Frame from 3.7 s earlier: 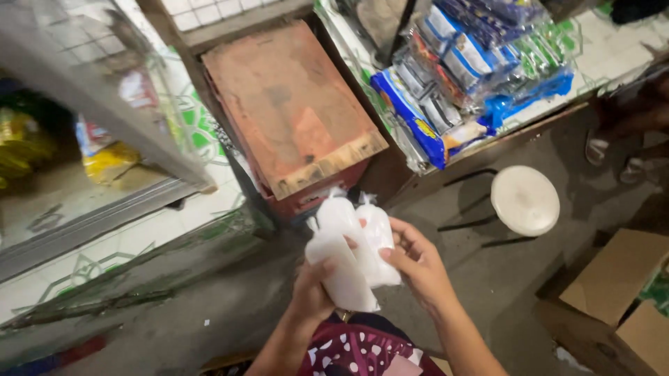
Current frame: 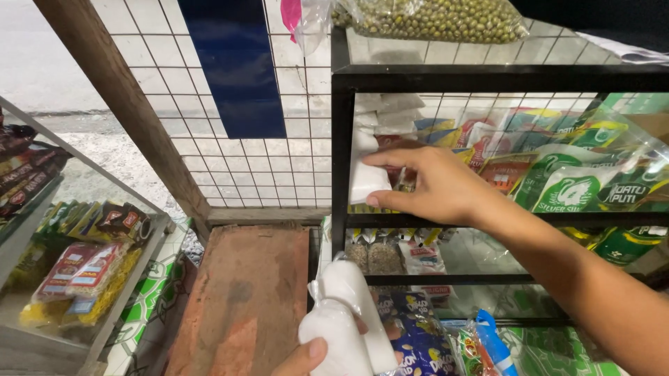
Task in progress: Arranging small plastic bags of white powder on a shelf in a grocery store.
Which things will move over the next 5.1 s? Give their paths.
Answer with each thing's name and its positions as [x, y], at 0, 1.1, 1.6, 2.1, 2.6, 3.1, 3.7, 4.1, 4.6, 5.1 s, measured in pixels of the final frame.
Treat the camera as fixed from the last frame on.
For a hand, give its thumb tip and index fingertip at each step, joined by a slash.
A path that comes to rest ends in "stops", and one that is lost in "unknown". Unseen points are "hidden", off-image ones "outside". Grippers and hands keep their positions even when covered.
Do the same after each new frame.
small bag of white powder: [337, 339] [417, 223] [405, 158] [404, 162] [411, 163] stops
small bag of white powder: [356, 303] [360, 301] [357, 306] [357, 305] [383, 277] [410, 183] [375, 105] [378, 96] [381, 104] hidden
left hand: [316, 335]/[363, 301] [358, 313]/[368, 273] [357, 316]/[354, 263] [355, 306]/[322, 239] [388, 296]/[347, 222] [393, 290]/[360, 210] [385, 276]/[391, 247] [385, 282]/[393, 266] [383, 281]/[394, 272] [394, 267]/[403, 246]
right hand: [374, 203]/[365, 159] [420, 223]/[413, 163] [410, 146]/[414, 121] [410, 164]/[408, 144] [398, 283]/[378, 237] [412, 158]/[402, 140] [399, 62]/[399, 66] [407, 31]/[404, 33] [395, 54]/[395, 51] [349, 71]/[352, 31]

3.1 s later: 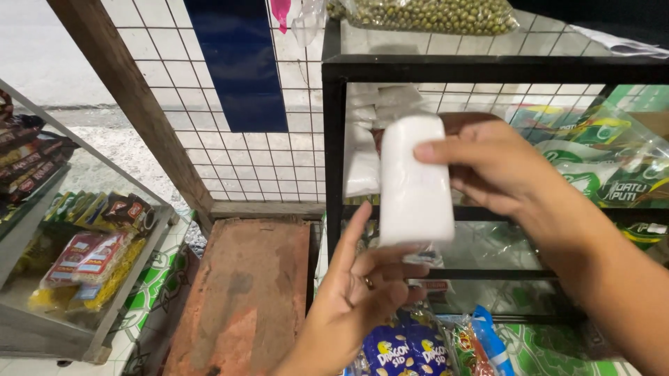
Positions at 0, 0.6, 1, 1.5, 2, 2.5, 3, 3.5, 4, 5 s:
small bag of white powder: [415, 181] [381, 102] [384, 93] [387, 102] hidden hidden hidden hidden hidden hidden
left hand: [396, 287]/[365, 208] [389, 273]/[396, 244] [389, 279]/[397, 263] [387, 278]/[398, 269] [398, 264]/[407, 243] [417, 142]/[395, 89] [401, 105]/[380, 93] [413, 133]/[380, 95] [433, 176]/[402, 155] [431, 177]/[399, 151]
right hand: [418, 155]/[407, 138] [406, 59]/[405, 63] [414, 28]/[411, 30] [401, 51]/[401, 48] [355, 68]/[358, 28] [390, 59]/[386, 33] [397, 84]/[392, 61] [409, 53]/[405, 37] [417, 68]/[424, 47] [422, 67]/[425, 48]

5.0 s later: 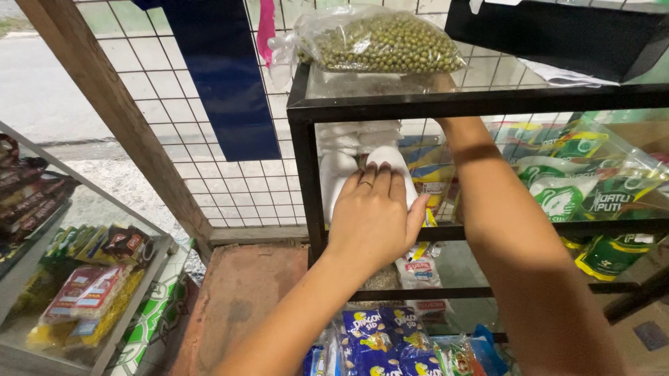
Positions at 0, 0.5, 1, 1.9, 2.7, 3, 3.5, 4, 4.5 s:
left hand: [425, 199]/[394, 174] [424, 195]/[397, 168] [378, 106]/[373, 100] [377, 93]/[372, 95] [370, 95]/[367, 92] [363, 97]/[362, 87] [364, 99]/[361, 90] [372, 132]/[367, 114] [349, 357]/[344, 331]
right hand: [413, 89]/[414, 72] [389, 90]/[386, 71] [410, 83]/[416, 65] [393, 90]/[390, 108] [390, 83]/[390, 89] [386, 78]/[391, 82] [374, 78]/[376, 75] [381, 87]/[386, 69] [375, 178]/[374, 148]

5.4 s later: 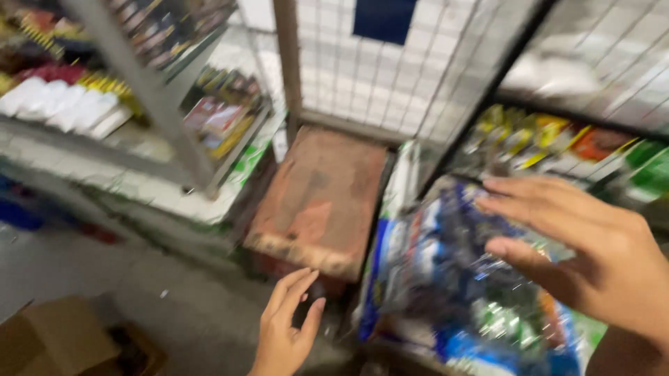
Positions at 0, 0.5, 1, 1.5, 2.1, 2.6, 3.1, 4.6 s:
small bag of white powder: [98, 112] [98, 112] [98, 112] [98, 112] [98, 112] [115, 131] [62, 136] [24, 190]
small bag of white powder: [112, 124] [112, 124] [112, 124] [112, 124] [112, 124] [112, 124] [112, 124] [137, 142]
left hand: [319, 298]/[314, 272] outside/[148, 363] [103, 331]/[109, 320] [90, 251]/[93, 238] [10, 203]/[18, 192] [32, 201]/[48, 195] [46, 167]/[70, 165] [29, 176]/[61, 178]
right hand: [496, 246]/[489, 200] [205, 356]/[202, 329] [145, 277]/[146, 262] [97, 212]/[100, 204] [100, 135]/[125, 130] [112, 135]/[137, 128] [68, 144]/[98, 125] [129, 148]/[156, 134]

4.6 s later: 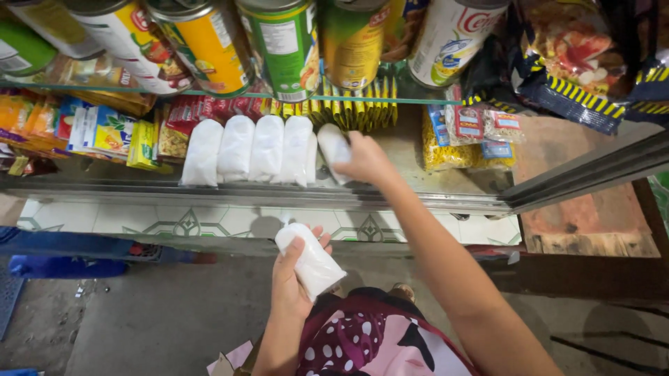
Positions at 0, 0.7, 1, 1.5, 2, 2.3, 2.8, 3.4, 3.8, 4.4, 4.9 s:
small bag of white powder: [310, 261] [318, 244] [316, 235] [302, 246] [299, 282] [314, 276] [354, 276] [345, 284] [337, 289] [308, 299] [338, 284]
small bag of white powder: [336, 153] [346, 165] [336, 210] [321, 230] [315, 266] [331, 265] [374, 285] [359, 281] [347, 279] [323, 286] [351, 280]
small bag of white powder: [296, 150] [296, 150] [296, 150] [296, 150] [293, 150] [294, 159] [380, 229] [376, 267] [359, 270] [334, 277] [369, 271]
small bag of white powder: [311, 159] [311, 159] [311, 159] [311, 159] [311, 159] [311, 159] [311, 159] [311, 159] [311, 159] [296, 157] [404, 184]
left hand: [297, 241]/[305, 228] [302, 228]/[322, 212] [295, 220]/[312, 202] [277, 237]/[292, 213] [280, 269]/[288, 246] [298, 265]/[305, 244] [330, 257]/[343, 246] [354, 258]/[363, 241] [311, 277]/[334, 252] [286, 289]/[315, 258] [306, 275]/[350, 248]
right hand: [334, 162]/[350, 135] [351, 180]/[363, 155] [340, 232]/[347, 198] [332, 194]/[328, 195] [278, 149]/[309, 129] [286, 157]/[307, 130] [369, 235]/[375, 192] [372, 264]/[370, 227] [320, 164]/[327, 156] [287, 159]/[314, 137] [376, 202]/[383, 167]

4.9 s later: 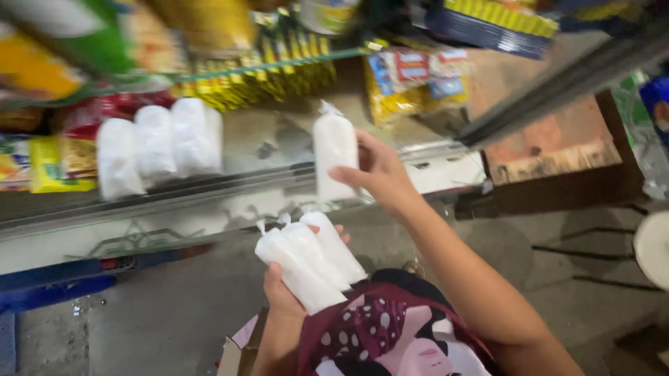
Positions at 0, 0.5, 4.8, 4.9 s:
small bag of white powder: [298, 272] [462, 247] hidden outside
small bag of white powder: [318, 261] [485, 242] hidden outside
small bag of white powder: [334, 249] [513, 235] hidden outside
small bag of white powder: [336, 157] [556, 217] outside outside
left hand: [271, 266]/[317, 226] [445, 240]/[481, 220] unknown
right hand: [333, 174]/[335, 135] [515, 227]/[509, 205] outside outside

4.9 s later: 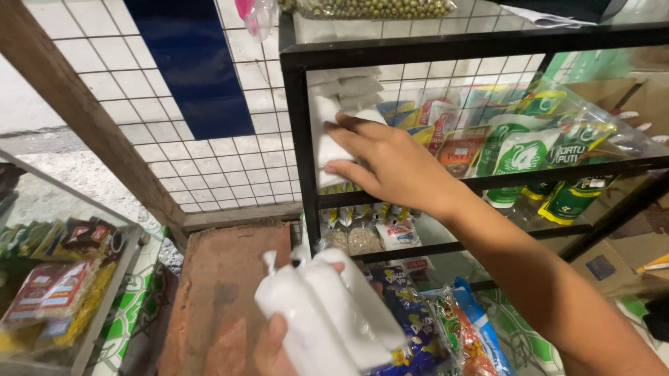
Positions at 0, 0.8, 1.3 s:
small bag of white powder: [303, 326] [381, 292] [390, 262]
small bag of white powder: [341, 315] [415, 302] [420, 308]
left hand: [279, 314]/[323, 257] [347, 244]/[388, 235] [388, 278]/[392, 247]
right hand: [332, 169]/[329, 130] [371, 253]/[364, 237] [392, 209]/[386, 197]

